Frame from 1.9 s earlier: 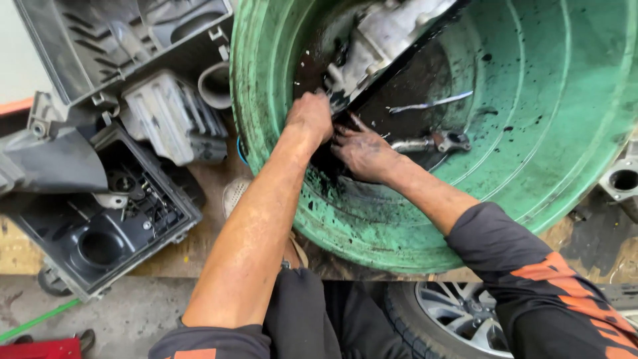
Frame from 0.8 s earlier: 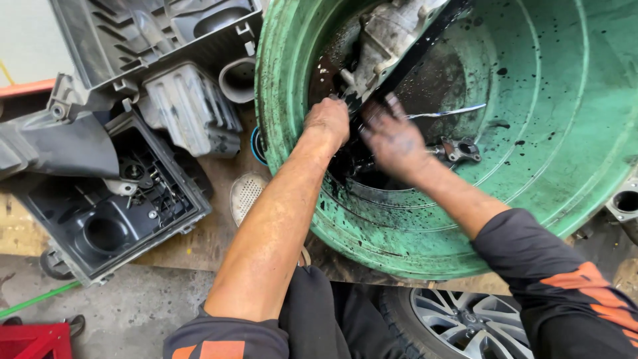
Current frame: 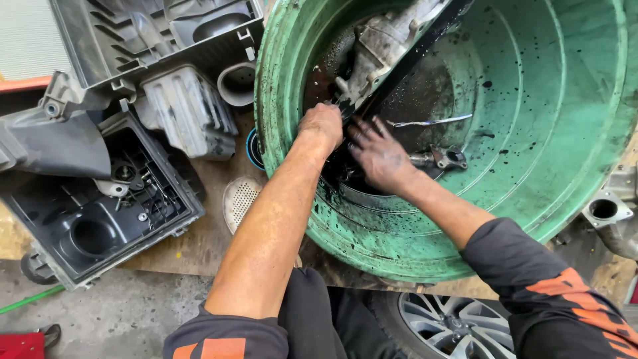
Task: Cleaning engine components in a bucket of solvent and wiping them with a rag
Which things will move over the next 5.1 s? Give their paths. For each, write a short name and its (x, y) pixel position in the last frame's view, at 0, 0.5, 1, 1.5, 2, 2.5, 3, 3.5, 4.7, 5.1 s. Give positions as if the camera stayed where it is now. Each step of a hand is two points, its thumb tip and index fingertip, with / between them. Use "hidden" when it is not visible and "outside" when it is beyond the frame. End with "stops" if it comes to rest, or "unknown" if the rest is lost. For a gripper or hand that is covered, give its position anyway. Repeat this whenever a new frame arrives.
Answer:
cast aluminum intake manifold: (389, 50) (389, 49) (388, 50) (388, 44) (387, 51) (397, 41) (397, 40) (404, 41) (401, 82) (406, 81)
flanged metal pipe with bellows: (409, 160) (409, 160) (409, 160) (409, 160) (409, 160) (409, 160) (409, 160) (409, 160) (397, 165) (407, 155)
left hand: (331, 122)/(329, 124) (332, 120)/(328, 118) (330, 119)/(327, 118) (332, 120)/(330, 124) (333, 120)/(333, 124) (331, 119)/(330, 125) (330, 120)/(330, 124) (340, 119)/(332, 102) (354, 123)/(363, 67) (351, 127)/(365, 65)
right hand: (359, 161)/(351, 150) (364, 164)/(372, 154) (368, 145)/(360, 136) (358, 153)/(351, 151) (358, 142)/(356, 138) (348, 159)/(343, 158) (375, 124)/(373, 120) (366, 140)/(368, 113) (390, 172)/(395, 145) (410, 183)/(395, 153)

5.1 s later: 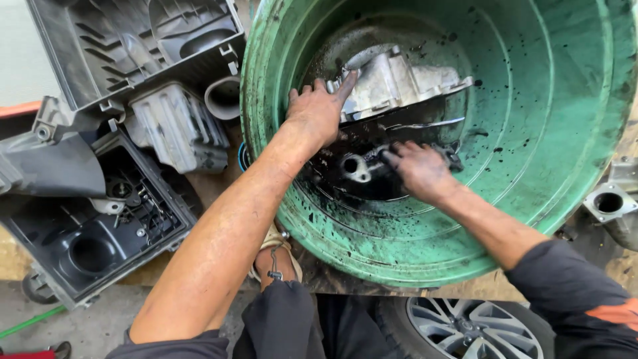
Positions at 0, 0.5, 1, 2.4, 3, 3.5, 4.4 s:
cast aluminum intake manifold: (394, 88) (390, 92) (400, 95) (436, 108) (415, 111) (406, 109) (404, 105)
flanged metal pipe with bellows: (399, 160) (526, 135) (601, 130) (541, 229) hidden hidden hidden
blue and white toothbrush: (427, 125) (427, 125) (427, 125) (427, 125) (427, 125) (430, 134) (435, 151)
left hand: (342, 135)/(352, 74) (334, 143)/(354, 79) (330, 140)/(355, 86) (382, 157)/(392, 92) (345, 133)/(376, 92) (341, 123)/(374, 89) (349, 134)/(375, 95)
right hand: (406, 188)/(389, 158) (494, 145)/(508, 132) (549, 132)/(596, 121) (503, 244)/(495, 236) (400, 191)/(405, 187) (428, 167)/(428, 158) (416, 143)/(410, 154)

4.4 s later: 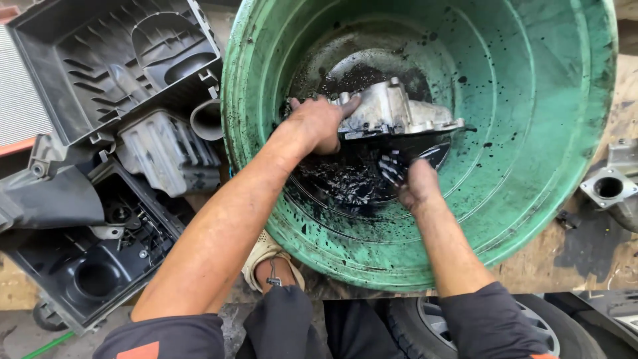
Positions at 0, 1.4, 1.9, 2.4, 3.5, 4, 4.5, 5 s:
cast aluminum intake manifold: (387, 114) (378, 122) (378, 122) (378, 122) (337, 142) (324, 166) (334, 179) (374, 188)
large green plastic tub: (411, 105) (351, 118) (376, 103) (416, 77) (388, 81) (379, 87) (374, 87) (380, 89)
blue and white toothbrush: (427, 154) hidden hidden (407, 164) (394, 172) hidden hidden hidden
left hand: (335, 147)/(358, 107) outside unknown
right hand: (405, 149)/(401, 159) (427, 200)/(428, 206) (441, 197)/(437, 199) (434, 175)/(434, 175) (421, 184)/(413, 182) (400, 184)/(407, 189) (416, 185)/(411, 174) (402, 203)/(400, 202)

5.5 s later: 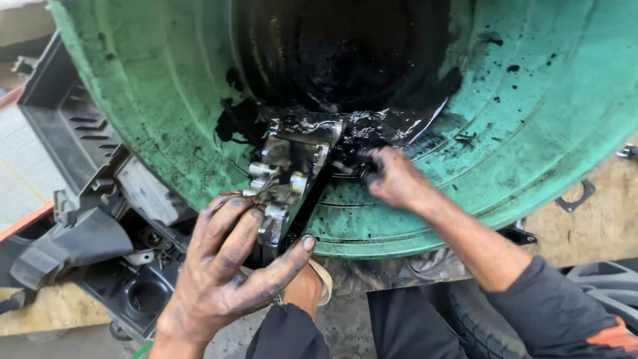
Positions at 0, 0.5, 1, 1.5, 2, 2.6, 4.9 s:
cast aluminum intake manifold: (289, 179) (280, 179) (282, 180) (278, 177) (272, 182) (280, 179) (375, 146)
large green plastic tub: (344, 55) (349, 40) (351, 48) (355, 39) (363, 38) (359, 41) (327, 47)
left hand: (286, 245)/(309, 246) (286, 252)/(292, 237) (292, 246)/(302, 228) (288, 237)/(293, 210) (287, 243)/(295, 215) (298, 245)/(306, 214) (398, 213)/(429, 147)
right hand: (374, 185)/(367, 156) (364, 166)/(363, 146) (361, 169)/(358, 151) (361, 162)/(365, 153) (372, 155)/(380, 151) (377, 156)/(385, 152) (372, 149)/(374, 153)

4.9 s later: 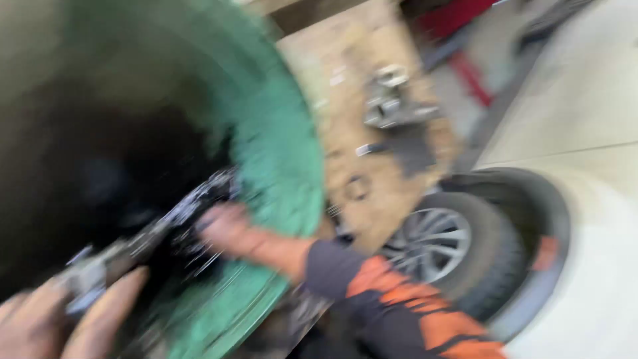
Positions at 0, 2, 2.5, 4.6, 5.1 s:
cast aluminum intake manifold: (125, 257) (141, 240) (95, 214) (130, 202) (130, 202)
large green plastic tub: (110, 165) (138, 153) (148, 145) (153, 161) (153, 161)
blue and white toothbrush: hidden (244, 184) (241, 175) (238, 160) (238, 160)
dirty gray rag: (297, 314) (297, 314) (297, 314) (297, 314) (312, 279)
left hand: (179, 296)/(164, 238) (104, 318)/(68, 244) outside (147, 311)/(112, 265) unknown
right hand: (207, 228)/(213, 230) (252, 183)/(263, 195) (247, 181)/(262, 181) (218, 226)/(214, 205) (303, 297)/(309, 257)

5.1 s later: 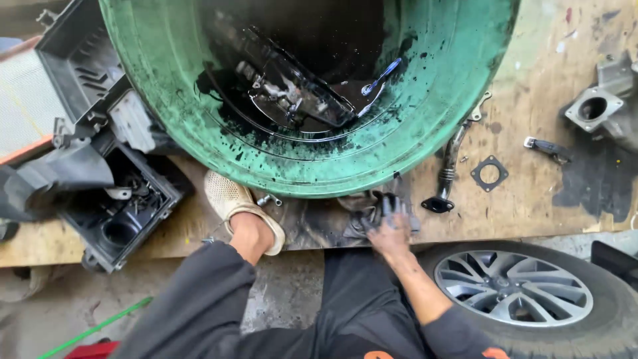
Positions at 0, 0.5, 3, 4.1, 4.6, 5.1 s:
dirty gray rag: (377, 214) (378, 229) (399, 353) (349, 274) (273, 264) (291, 239)
right hand: (361, 222)/(386, 198) (382, 213)/(381, 206) (404, 354)/(413, 336) (331, 266)/(335, 272) (288, 252)/(287, 255) (288, 232)/(281, 220)

